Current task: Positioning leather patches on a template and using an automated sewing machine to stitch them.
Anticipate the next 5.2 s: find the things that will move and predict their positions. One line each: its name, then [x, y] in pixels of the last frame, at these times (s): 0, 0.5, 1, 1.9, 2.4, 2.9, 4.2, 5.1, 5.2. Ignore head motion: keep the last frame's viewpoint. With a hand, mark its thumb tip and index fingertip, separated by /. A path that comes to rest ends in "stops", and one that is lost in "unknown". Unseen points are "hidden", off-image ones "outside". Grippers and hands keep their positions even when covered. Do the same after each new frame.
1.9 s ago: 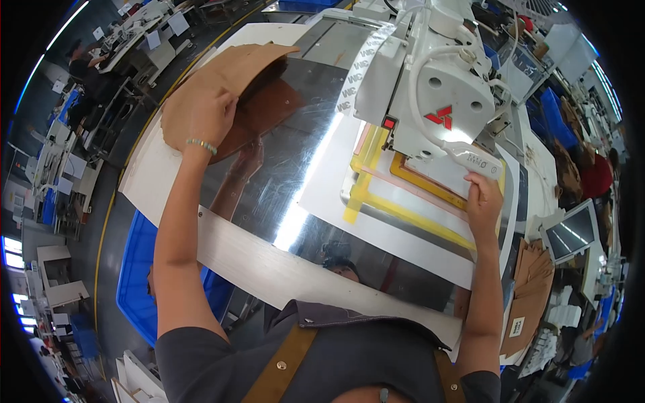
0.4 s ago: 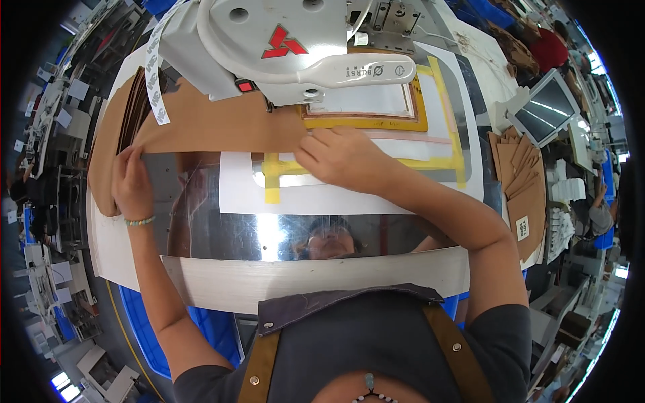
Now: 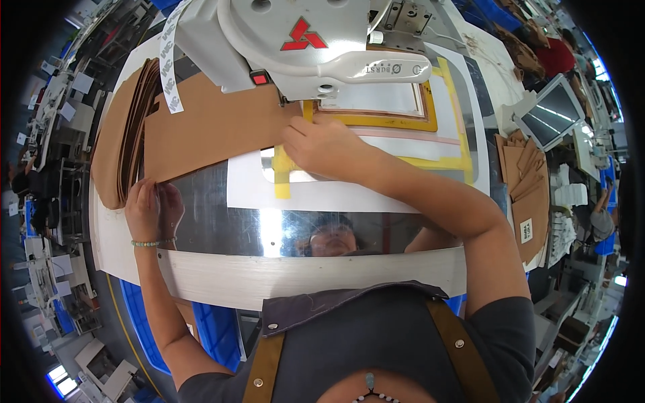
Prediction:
large brown leather panel: [217, 129] [375, 97] [398, 104] [368, 98] [361, 100] [470, 112] stops
small leather patch with white label: [528, 228] [528, 228] [528, 228] [528, 228] [528, 228] [528, 228] [359, 91] stops
left hand: [149, 185]/[149, 177] [269, 132]/[281, 117] [262, 141]/[273, 130] [273, 154]/[274, 123] [273, 156]/[275, 127] [261, 154]/[267, 125] [284, 111]/[293, 95] [298, 91]/[310, 73] [298, 89]/[309, 71]
right hand: [303, 152]/[303, 149] [455, 141]/[455, 139] [455, 146]/[452, 137] [453, 157]/[451, 135] [453, 155]/[450, 136] [477, 151]/[480, 137] [365, 88]/[353, 85] [357, 89]/[349, 86] [349, 95]/[339, 92]

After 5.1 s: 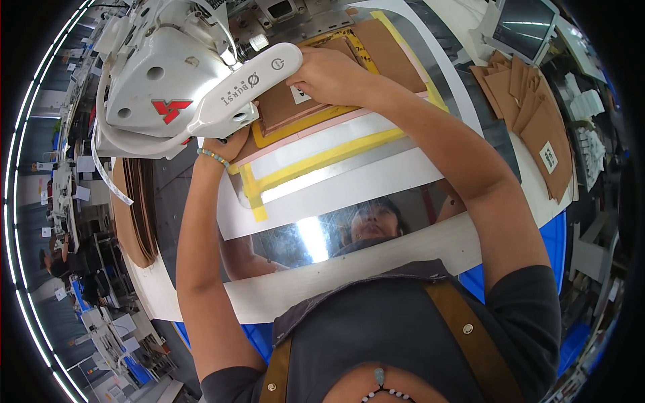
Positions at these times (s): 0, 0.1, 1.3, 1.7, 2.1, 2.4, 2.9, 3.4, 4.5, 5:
large brown leather panel: [388, 60] [388, 60] [388, 60] [388, 60] [388, 60] [317, 139] [313, 146] [321, 139] [291, 148] [257, 161]
small leather patch with white label: [299, 93] [303, 92] [299, 89] [301, 90] [311, 110] [321, 130] [332, 132] [333, 130] [315, 136] [283, 144]
left hand: [253, 111]/[257, 89] [253, 109]/[256, 88] [251, 105]/[251, 86] [245, 118]/[247, 97] [228, 132]/[227, 122] [219, 162]/[225, 153] [277, 175]/[283, 155] [299, 164]/[300, 132] [293, 160]/[288, 134] [303, 160]/[299, 134]
right hand: [299, 86]/[292, 87] [294, 96]/[285, 98] [289, 114]/[274, 123] [286, 102]/[272, 108] [293, 109]/[276, 117] [295, 123]/[282, 132] [353, 114]/[334, 110] [389, 113]/[366, 100] [365, 117]/[345, 102] [336, 127]/[326, 119]

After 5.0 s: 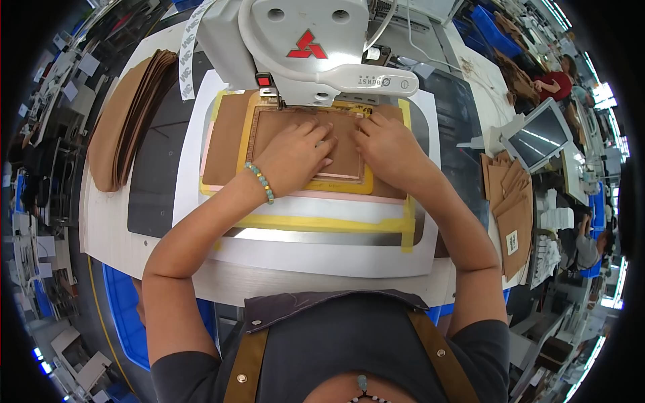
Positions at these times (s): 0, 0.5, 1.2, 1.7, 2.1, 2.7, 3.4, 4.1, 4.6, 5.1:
large brown leather panel: [302, 141] [272, 138] [261, 143] [261, 138] [263, 136] [265, 131] [271, 108] [293, 103] [273, 105] [318, 110]
small leather patch with white label: [304, 141] [279, 138] [267, 140] [267, 137] [268, 137] [268, 131] [267, 110] [270, 101] stops
left hand: [323, 162]/[332, 139] [314, 156]/[321, 136] [274, 178]/[290, 155] [281, 188]/[300, 166] [282, 188]/[300, 169] [285, 177]/[305, 163] [289, 145]/[308, 127] [217, 103]/[219, 90] [197, 109]/[194, 94] [234, 105]/[231, 109]
right hand: [364, 149]/[359, 139] [342, 149]/[332, 129] [341, 173]/[325, 159] [327, 186]/[309, 172] [327, 187]/[310, 172] [349, 172]/[333, 159] [365, 149]/[355, 140] [346, 158]/[336, 150] [306, 161]/[297, 152] [322, 155]/[322, 152]

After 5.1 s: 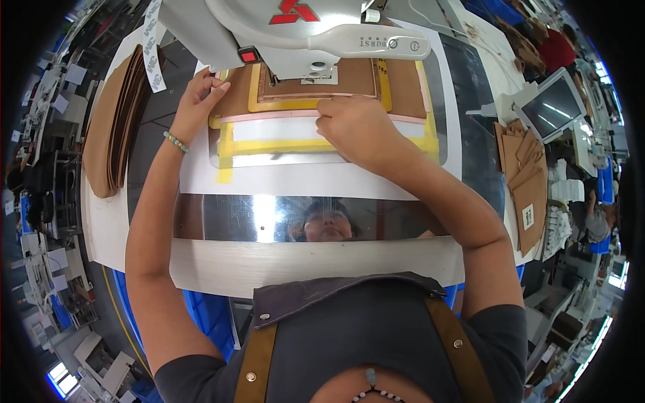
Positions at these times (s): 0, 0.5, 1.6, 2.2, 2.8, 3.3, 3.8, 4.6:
large brown leather panel: [317, 81] [361, 82] [171, 305] [175, 302] [170, 302] [161, 286] hidden hidden
small leather patch with white label: [319, 75] [367, 75] [168, 306] [172, 312] hidden hidden hidden hidden
white paper strip: hidden hidden [379, 74] [373, 112] [367, 107] [367, 113] [343, 81] [337, 87]
left hand: [226, 86]/[224, 92] [266, 74]/[262, 76] [180, 344]/[172, 333] [175, 322]/[161, 315] [188, 305]/[181, 300] [173, 298]/[168, 295] [245, 154]/[246, 128] [312, 146]/[298, 105]
right hand: [327, 131]/[327, 126] [371, 126]/[375, 124] [395, 92]/[391, 93] [386, 107]/[378, 100] [385, 105]/[377, 99] [386, 106]/[379, 103] [360, 78]/[352, 73] [359, 81]/[352, 80]

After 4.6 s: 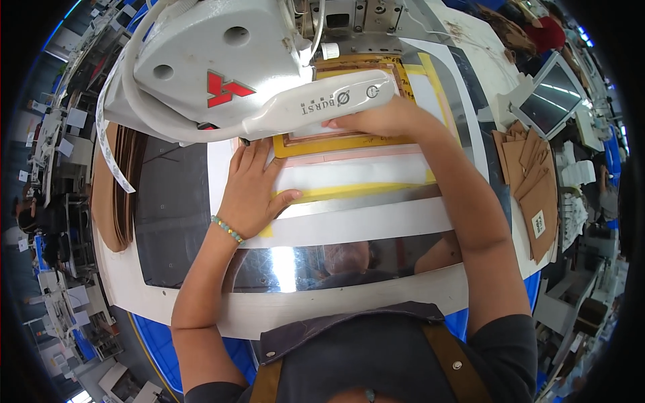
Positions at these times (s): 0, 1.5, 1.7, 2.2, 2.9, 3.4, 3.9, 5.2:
large brown leather panel: hidden hidden hidden [102, 193] [103, 198] [168, 210] [191, 183] [341, 117]
white paper strip: [314, 129] [331, 118] hidden hidden hidden hidden hidden hidden
left hand: [299, 195]/[281, 152] [297, 183]/[284, 147] [295, 182]/[279, 148] [121, 166]/[117, 165] [131, 188]/[130, 182] [196, 257]/[196, 246] [160, 248]/[158, 236] [241, 171]/[251, 155]
right hand: [336, 119]/[330, 118] [345, 105]/[337, 104] [307, 127]/[303, 126] [361, 140]/[345, 136] [350, 160]/[337, 156] [266, 203]/[255, 199] [287, 192]/[283, 189] [447, 152]/[446, 149]

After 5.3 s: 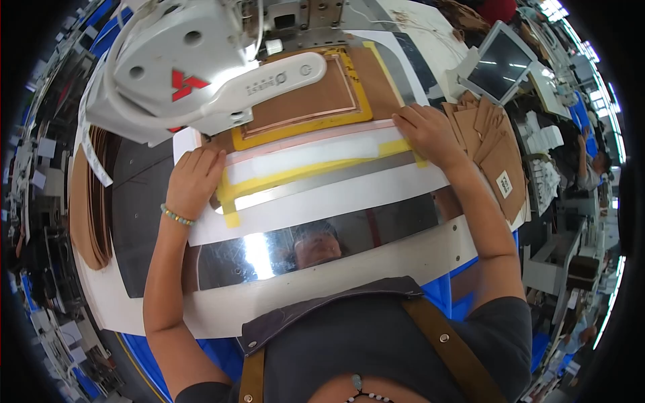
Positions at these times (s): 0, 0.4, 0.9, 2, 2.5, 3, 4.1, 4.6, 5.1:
large brown leather panel: [297, 101] [302, 100] [303, 100] [291, 104] [372, 89] stops
small leather patch with white label: [505, 181] [505, 181] [505, 181] [505, 181] [501, 182] [353, 79] [283, 105] stops
left hand: [214, 170]/[221, 154] [210, 173]/[216, 160] [209, 175]/[217, 158] [203, 183]/[209, 159] [197, 181]/[204, 155] [196, 180]/[201, 149] [228, 128]/[241, 109] [225, 116]/[233, 100] [223, 117]/[235, 98]
right hand: [403, 127]/[400, 121] [402, 129]/[398, 121] [404, 134]/[398, 121] [396, 139]/[393, 118] [499, 181]/[504, 181] [356, 78]/[345, 67] [294, 95]/[285, 96] [291, 95]/[281, 96] [270, 125]/[254, 128]

